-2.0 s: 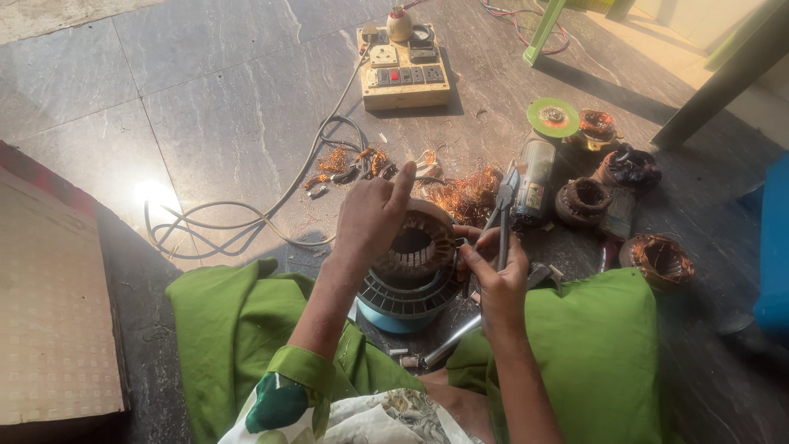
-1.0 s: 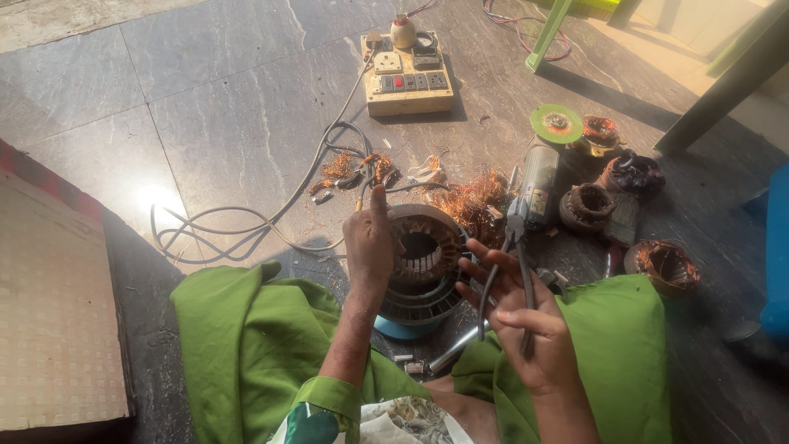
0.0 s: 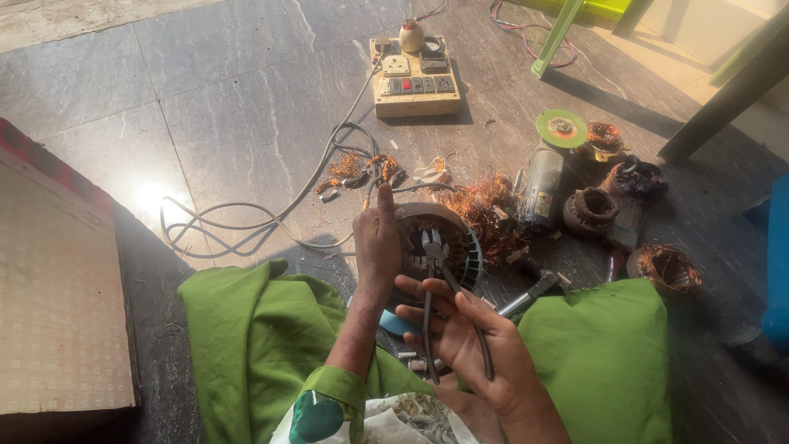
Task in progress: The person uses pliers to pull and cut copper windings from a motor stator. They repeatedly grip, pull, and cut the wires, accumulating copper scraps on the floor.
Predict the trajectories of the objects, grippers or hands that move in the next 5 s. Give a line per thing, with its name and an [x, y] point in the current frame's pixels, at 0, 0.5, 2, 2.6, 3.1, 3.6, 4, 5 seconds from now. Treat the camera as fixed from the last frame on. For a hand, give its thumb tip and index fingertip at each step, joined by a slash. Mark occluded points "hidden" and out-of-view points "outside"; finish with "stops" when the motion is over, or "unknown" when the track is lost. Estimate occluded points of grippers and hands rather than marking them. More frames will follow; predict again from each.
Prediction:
dark-handled cutting pliers: [435, 266] [435, 261] [379, 404] [542, 226] [458, 253] [431, 259] [423, 263] [432, 258]
left hand: [382, 191]/[401, 235] [381, 191]/[404, 236] [408, 175]/[414, 221] [374, 183]/[397, 226] [374, 185]/[400, 214] [375, 184]/[404, 221] stops
right hand: [461, 292]/[426, 287] [463, 278]/[450, 308] [423, 416]/[420, 400] [532, 253]/[516, 274] [482, 279]/[456, 295] [432, 339]/[413, 288] [433, 339]/[407, 288] [442, 282]/[416, 285]

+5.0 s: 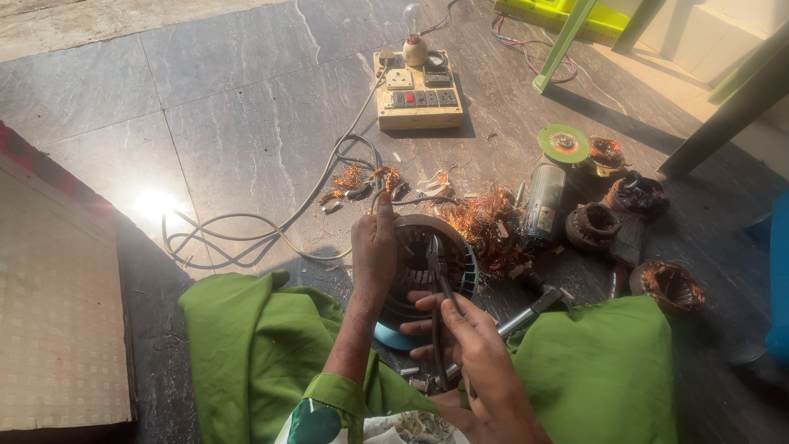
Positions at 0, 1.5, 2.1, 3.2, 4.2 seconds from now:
dark-handled cutting pliers: [438, 275] [424, 409] [441, 301] [446, 282] [448, 313]
left hand: [382, 196]/[407, 236] [407, 187]/[419, 236] [394, 200]/[417, 230] stops
right hand: [448, 300]/[421, 302] outside/[457, 425] [476, 377]/[436, 329] [479, 311]/[458, 314] [442, 349]/[451, 359]

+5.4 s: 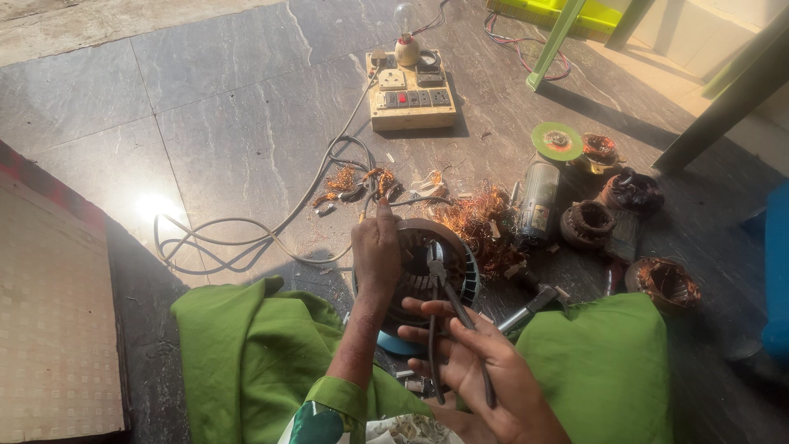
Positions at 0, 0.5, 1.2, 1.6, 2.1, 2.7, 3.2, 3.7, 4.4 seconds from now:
dark-handled cutting pliers: [439, 280] [439, 279] [440, 287] [431, 281] [433, 281] [435, 279] [436, 276] [437, 278] [453, 299]
left hand: [381, 203]/[407, 238] [386, 202]/[407, 239] [381, 202]/[409, 235] [382, 201]/[407, 238] [382, 202]/[409, 230] [382, 201]/[408, 236] [382, 203]/[410, 233] [376, 202]/[408, 224] [399, 200]/[415, 244]
right hand: [455, 321]/[429, 309] [452, 300]/[443, 324] [438, 337]/[419, 328] [439, 337]/[414, 303] [448, 337]/[422, 301] [454, 333]/[426, 297] [455, 308]/[422, 300] [445, 305]/[433, 324] [443, 344]/[448, 352]

